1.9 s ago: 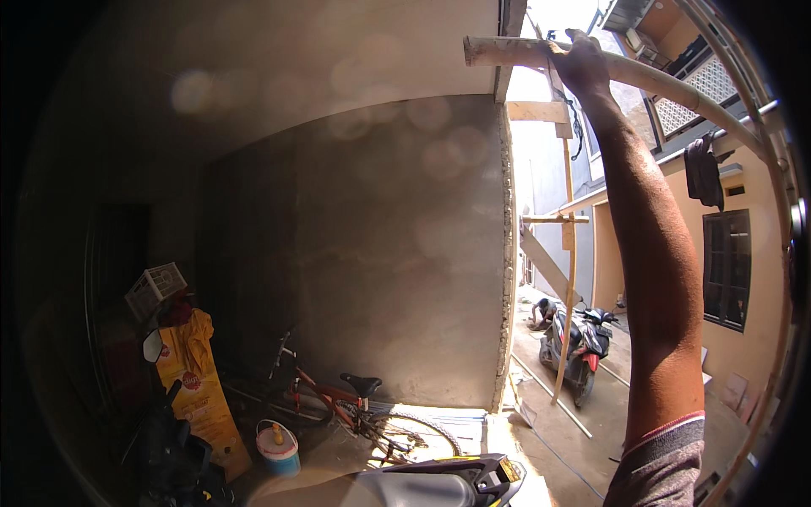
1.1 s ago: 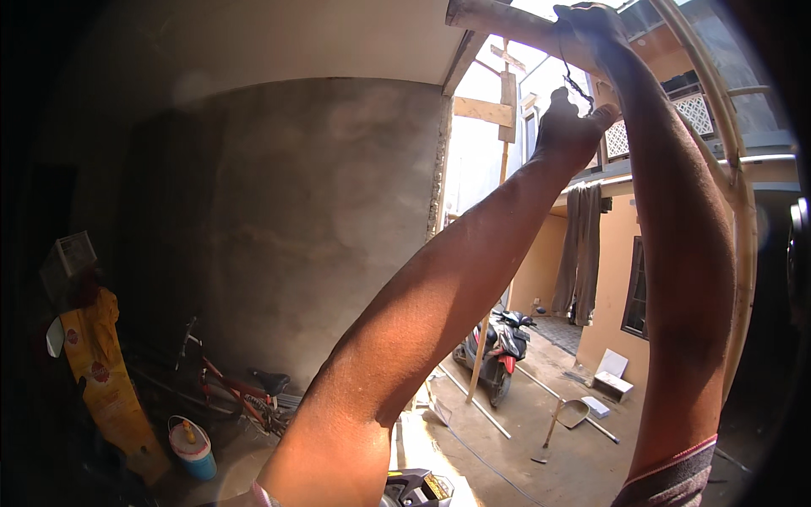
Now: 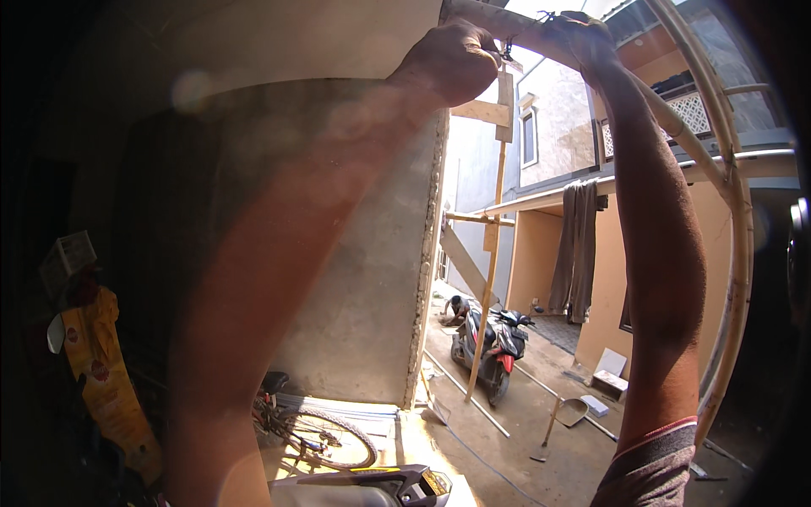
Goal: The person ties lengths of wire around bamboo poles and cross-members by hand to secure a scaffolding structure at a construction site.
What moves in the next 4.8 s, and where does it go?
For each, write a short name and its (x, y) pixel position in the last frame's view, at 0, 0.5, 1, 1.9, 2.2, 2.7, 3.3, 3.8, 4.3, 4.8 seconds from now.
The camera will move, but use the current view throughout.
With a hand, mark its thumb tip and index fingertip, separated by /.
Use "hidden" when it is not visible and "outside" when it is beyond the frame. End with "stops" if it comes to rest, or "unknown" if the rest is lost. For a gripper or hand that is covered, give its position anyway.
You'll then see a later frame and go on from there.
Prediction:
dark twisted wire bundle: (509, 46) (523, 44) (479, 388) outside outside outside outside outside outside outside
left hand: (494, 56)/(494, 54) (494, 68)/(500, 70) (412, 427)/(412, 420) outside outside outside outside outside outside outside
right hand: (547, 13)/(543, 13) outside (538, 323)/(528, 314) outside outside outside outside outside outside outside

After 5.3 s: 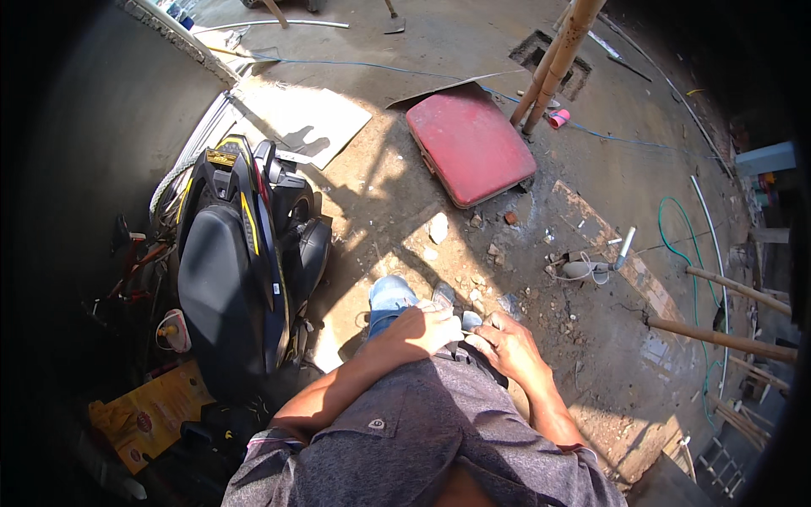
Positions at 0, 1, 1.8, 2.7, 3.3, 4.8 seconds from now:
dark twisted wire bundle: (466, 332) (481, 376) (546, 496) outside outside outside
left hand: (451, 339)/(457, 337) (474, 363)/(475, 362) (553, 493)/(553, 483) outside outside outside
right hand: (473, 344)/(475, 333) (471, 395)/(489, 384) (537, 503)/(542, 498) outside outside outside

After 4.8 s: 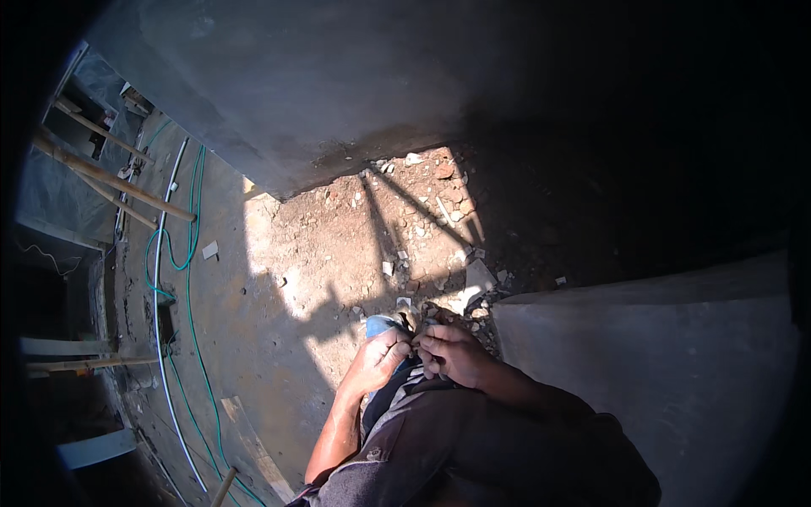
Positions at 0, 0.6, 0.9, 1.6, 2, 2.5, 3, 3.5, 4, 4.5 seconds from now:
dark twisted wire bundle: (413, 345) (450, 163) (435, 144) (497, 104) (548, 110) (558, 121) hidden hidden hidden hidden
left hand: (407, 345)/(406, 345) (444, 159)/(438, 176) (436, 137)/(432, 156) (492, 109)/(492, 104) (548, 101)/(540, 111) (550, 119)/(542, 120) (553, 92)/(549, 94) (513, 103)/(512, 105) (527, 129)/(525, 135) (548, 106)/(545, 112)
right hand: (424, 339)/(416, 344) (454, 172)/(452, 170) (447, 134)/(441, 144) (510, 108)/(506, 105) (555, 114)/(547, 114) (570, 119)/(562, 117) (572, 130)/(570, 133) (583, 150)/(582, 149) (565, 154)/(566, 153) (616, 160)/(615, 161)

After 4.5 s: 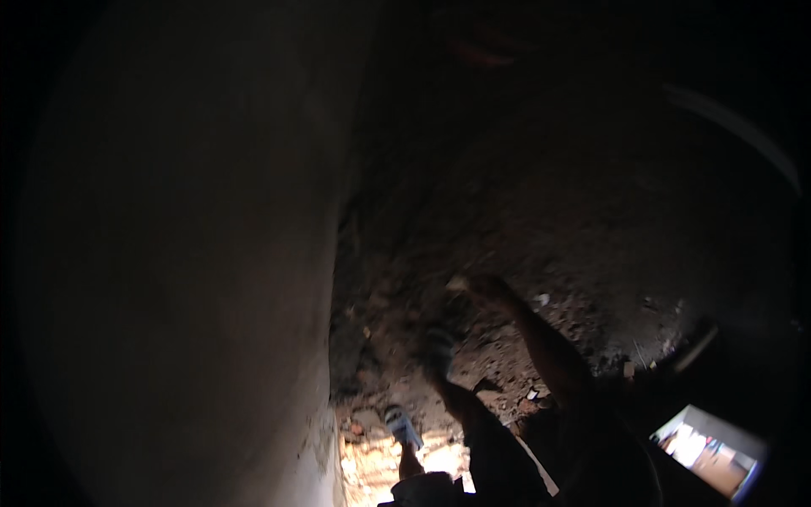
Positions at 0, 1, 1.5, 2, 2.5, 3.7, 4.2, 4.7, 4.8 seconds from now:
left hand: (393, 489)/(400, 491) outside outside outside outside outside outside outside outside
right hand: (472, 296)/(466, 283) outside outside outside outside outside outside outside outside

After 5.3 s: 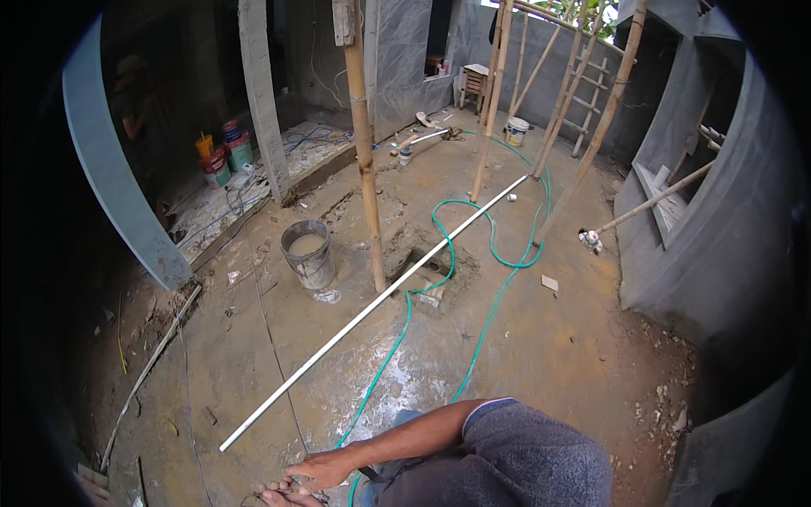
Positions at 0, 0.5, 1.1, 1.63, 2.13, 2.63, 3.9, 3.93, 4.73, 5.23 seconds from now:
dark twisted wire bundle: (276, 489) (207, 450) (312, 354) (478, 215) (552, 130) (600, 84) (602, 92) (602, 92) (604, 101) (604, 101)
long rusty tie wire: hidden hidden hidden (626, 102) (626, 102) (626, 102) (612, 101) (616, 115) stops
left hand: (269, 494)/(277, 476) (206, 448)/(217, 440) (319, 350)/(325, 350) (484, 212)/(484, 214) (560, 134)/(559, 136) (609, 88)/(606, 88) (609, 95)/(609, 98) (608, 95)/(609, 98) (611, 107)/(609, 106) (610, 106)/(609, 106)
right hand: (304, 492)/(290, 478) (270, 443)/(266, 430) (490, 400)/(493, 403) (545, 267)/(544, 267) (614, 260)/(613, 262) (631, 130)/(631, 127) (616, 111)/(615, 106) (613, 113)/(612, 110) (608, 120)/(604, 119) (611, 127)/(607, 128)

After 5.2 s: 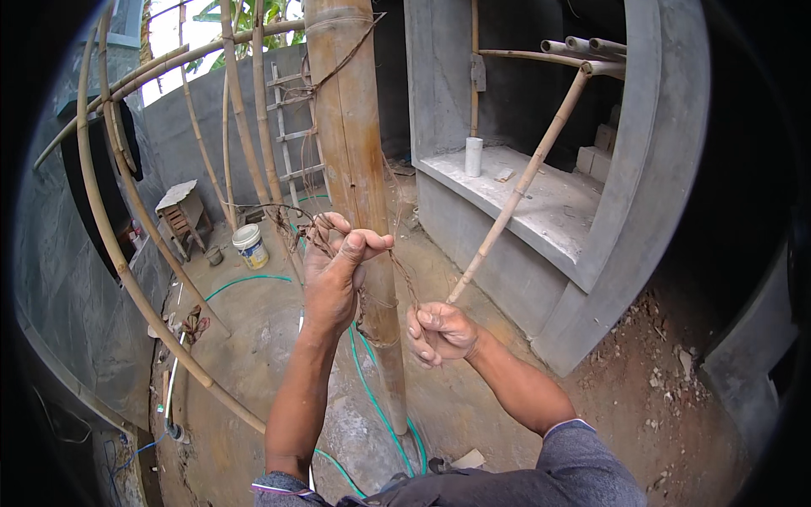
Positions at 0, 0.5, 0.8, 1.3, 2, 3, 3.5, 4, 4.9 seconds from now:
dark twisted wire bundle: (317, 231) (329, 233) (313, 238) (318, 238) (326, 236) (341, 224) (341, 218) (338, 217) (340, 228)
long rusty tie wire: (405, 276) (436, 249) (388, 277) (426, 229) (411, 221) (417, 232) (384, 294) (424, 244) (420, 246)
left hand: (358, 234)/(351, 226) (370, 233)/(358, 225) (360, 239)/(348, 230) (366, 235)/(354, 228) (363, 238)/(355, 231) (388, 243)/(366, 239) (384, 242)/(360, 241) (378, 241)/(355, 243) (381, 250)/(362, 241)
right hand: (417, 314)/(406, 330) (469, 283)/(458, 271) (405, 324)/(399, 309) (473, 220)/(470, 217) (444, 214)/(440, 211) (443, 229)/(450, 230) (401, 333)/(400, 322) (464, 225)/(468, 231) (479, 245)/(481, 246)

